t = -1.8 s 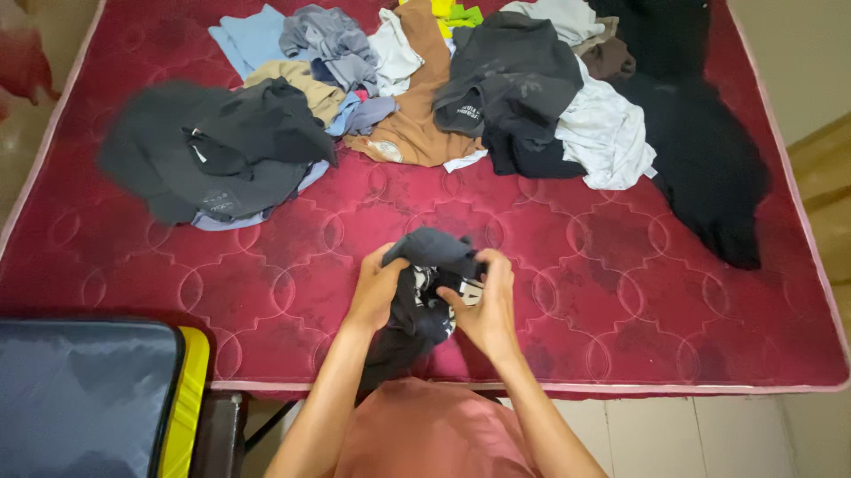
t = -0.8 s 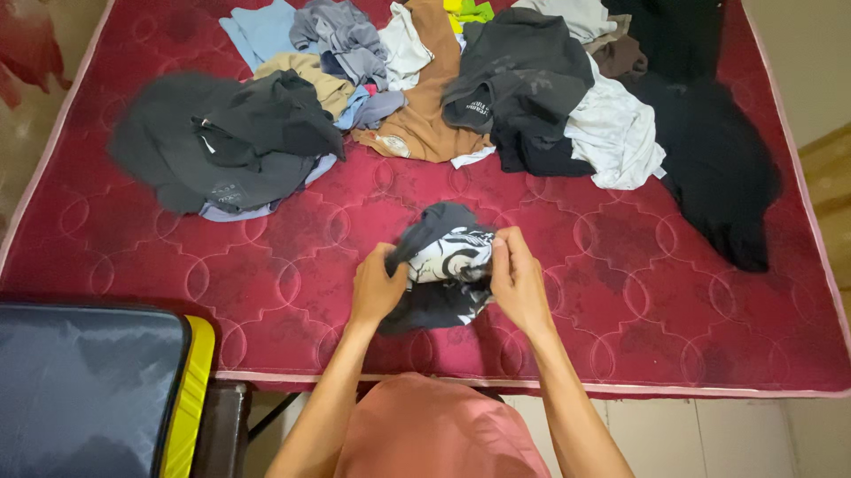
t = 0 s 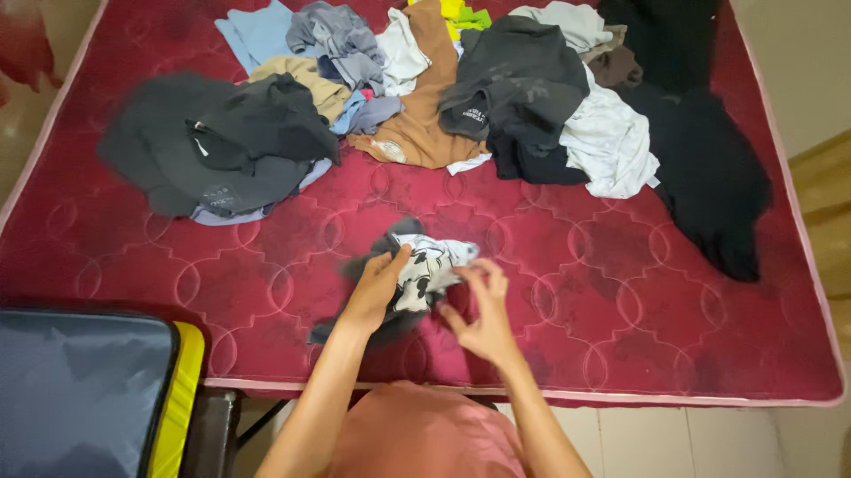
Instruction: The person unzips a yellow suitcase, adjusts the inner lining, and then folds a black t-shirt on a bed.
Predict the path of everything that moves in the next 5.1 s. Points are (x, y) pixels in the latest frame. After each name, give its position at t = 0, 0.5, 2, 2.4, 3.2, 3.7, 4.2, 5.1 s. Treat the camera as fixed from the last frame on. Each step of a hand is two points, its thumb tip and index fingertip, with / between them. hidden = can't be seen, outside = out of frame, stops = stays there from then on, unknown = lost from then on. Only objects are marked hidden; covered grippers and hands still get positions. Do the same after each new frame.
black printed t-shirt: (415, 275) (411, 293) (404, 247) (419, 265) (413, 276) (429, 292) (444, 285) (444, 282)
left hand: (407, 245)/(424, 256) (418, 265)/(424, 261) (428, 300)/(412, 271) (400, 280)/(397, 269) (389, 318)/(382, 310) (429, 290)/(419, 277) (414, 252)/(418, 255) (424, 318)/(422, 270)
right hand: (446, 308)/(458, 274) (433, 275)/(425, 281) (453, 263)/(452, 265) (474, 301)/(477, 305) (450, 276)/(448, 267) (477, 251)/(472, 248) (487, 269)/(506, 257) (475, 287)/(492, 277)

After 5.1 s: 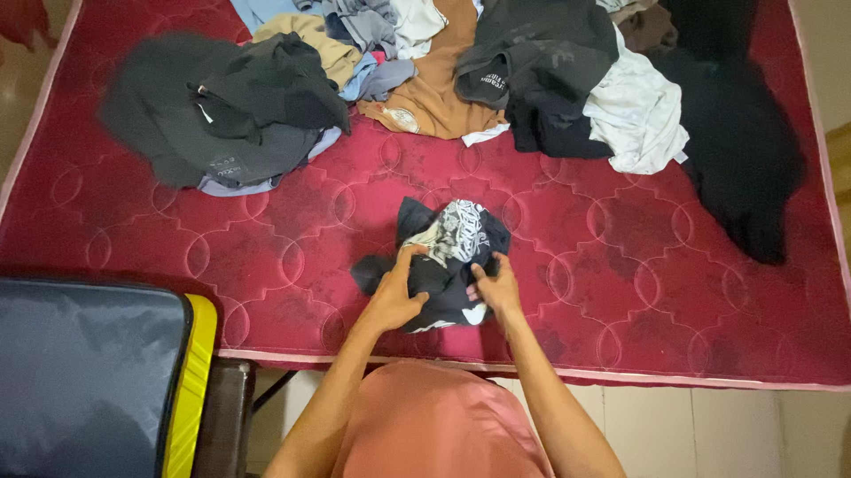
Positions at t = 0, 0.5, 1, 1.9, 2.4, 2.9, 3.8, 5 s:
black printed t-shirt: (444, 262) (438, 264) (429, 264) (426, 270) (414, 270) (419, 272) (414, 274) (451, 223)
left hand: (424, 298)/(422, 249) (386, 281)/(394, 259) (408, 276)/(420, 252) (369, 270)/(374, 250) (362, 261)/(365, 249) (365, 251)/(366, 245) (450, 283)/(446, 279) (290, 211)/(295, 193)
right hand: (475, 266)/(491, 255) (527, 232)/(518, 233) (461, 253)/(452, 256) (501, 241)/(504, 222) (480, 266)/(496, 229) (487, 255)/(489, 244) (472, 280)/(474, 259) (633, 178)/(639, 174)

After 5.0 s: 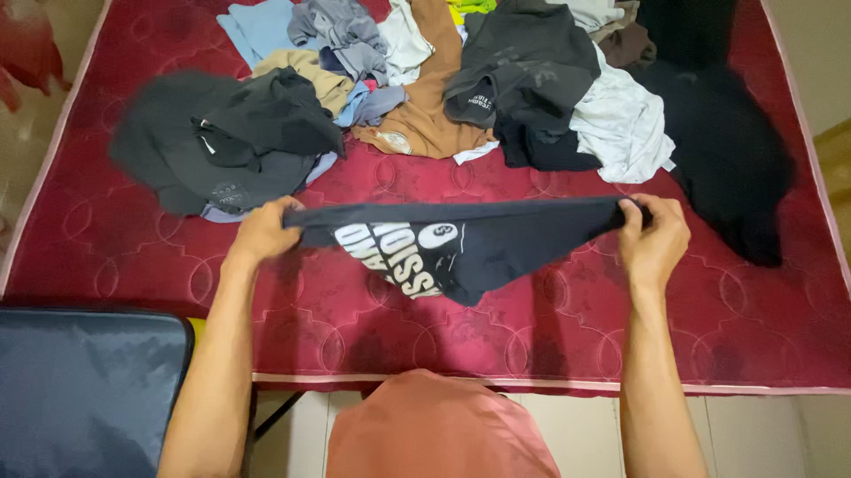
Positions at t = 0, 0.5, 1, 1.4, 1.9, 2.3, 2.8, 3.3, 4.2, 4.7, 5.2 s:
black printed t-shirt: (452, 243) (429, 156) (439, 244) (439, 254) (424, 258) (409, 254) (406, 253) (392, 252) stops
left hand: (294, 229)/(300, 211) (266, 143)/(250, 80) (344, 306)/(336, 304) (350, 330)/(337, 314) (400, 312)/(386, 277) (453, 293)/(452, 281) (435, 286)/(435, 279) (360, 266)/(357, 262) (412, 296)/(415, 291) stops
right hand: (629, 201)/(635, 197) (672, 148)/(670, 146) (558, 284)/(557, 294) (534, 314)/(546, 323) (492, 289)/(490, 287) (477, 287)/(469, 272) (479, 293)/(480, 277) (486, 276)/(484, 271) (430, 310)/(432, 295) (427, 307)/(428, 295) (453, 292)/(456, 282)

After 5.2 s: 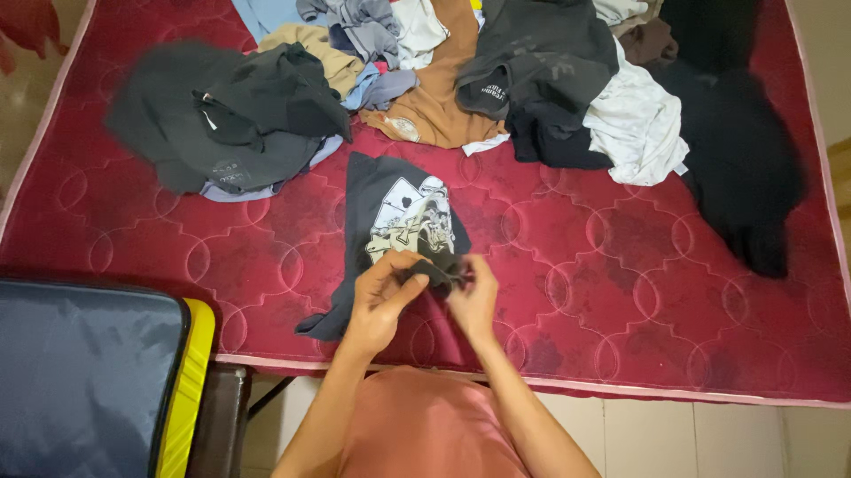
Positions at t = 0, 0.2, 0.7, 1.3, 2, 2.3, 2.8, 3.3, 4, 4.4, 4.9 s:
black printed t-shirt: (402, 232) (408, 229) (406, 239) (393, 238) (408, 240) (408, 243) (419, 238) (438, 237) (465, 182) (498, 99) (483, 138)
left hand: (421, 279)/(421, 269) (375, 252)/(369, 245) (288, 236)/(279, 233) (257, 232)/(248, 234) (405, 271)/(402, 261) (433, 293)/(433, 281) (365, 280)/(366, 259) (353, 284)/(341, 271) (326, 98)/(328, 87) outside (342, 135)/(322, 120)
right hand: (456, 277)/(460, 267) (502, 259)/(507, 251) (552, 234)/(556, 234) (528, 231)/(525, 229) (455, 274)/(449, 267) (441, 289)/(442, 282) (573, 257)/(572, 255) (624, 238)/(627, 230) (655, 155)/(655, 153) (767, 80)/(766, 77) (729, 131)/(723, 130)

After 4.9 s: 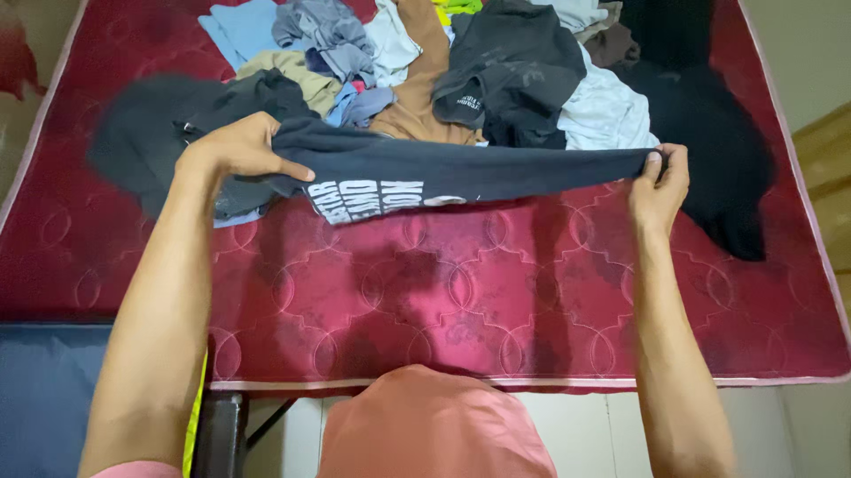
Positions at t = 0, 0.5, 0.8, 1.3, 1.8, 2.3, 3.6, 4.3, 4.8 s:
black printed t-shirt: (439, 173) (422, 203) (411, 259) (423, 270) (422, 275) (438, 275) (414, 264) (442, 260) (443, 315)
left hand: (307, 180)/(288, 168) (344, 200)/(338, 171) (419, 285)/(413, 254) (405, 304)/(406, 308) (429, 297)/(429, 291) (416, 270)/(412, 260) (303, 243)/(303, 231) (348, 289)/(345, 256) (322, 288)/(323, 284)
right hand: (656, 149)/(651, 149) (549, 191)/(548, 196) (429, 282)/(432, 260) (480, 286)/(471, 278) (497, 295)/(488, 286) (487, 279)/(483, 277) (616, 226)/(608, 225) (598, 238)/(594, 234) (585, 268)/(569, 256)

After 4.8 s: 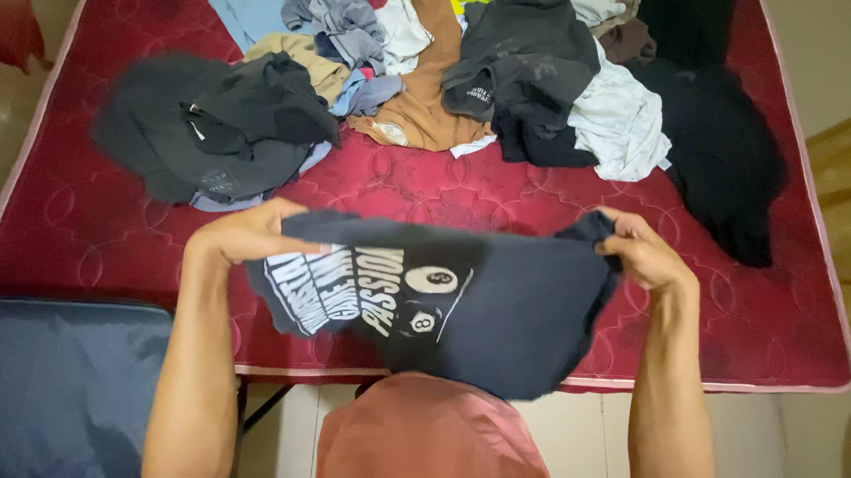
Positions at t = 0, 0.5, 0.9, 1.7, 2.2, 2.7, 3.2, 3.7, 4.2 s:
black printed t-shirt: (445, 295) (432, 280) (430, 270) (439, 237) (439, 225) (437, 216) (442, 213) stops
left hand: (323, 262)/(324, 258) (313, 217)/(301, 198) (333, 187)/(314, 170) (333, 295)/(331, 289) (346, 301)/(343, 296) (327, 289)/(329, 293) (349, 312)/(336, 307) (338, 316)/(328, 325) (377, 350)/(361, 312)
right hand: (591, 253)/(576, 239) (582, 212)/(582, 206) (552, 188)/(547, 186) (528, 313)/(563, 315) (540, 323)/(553, 328) (561, 303)/(557, 316) (539, 316)/(567, 314) (411, 332)/(414, 323) (395, 339)/(403, 306)

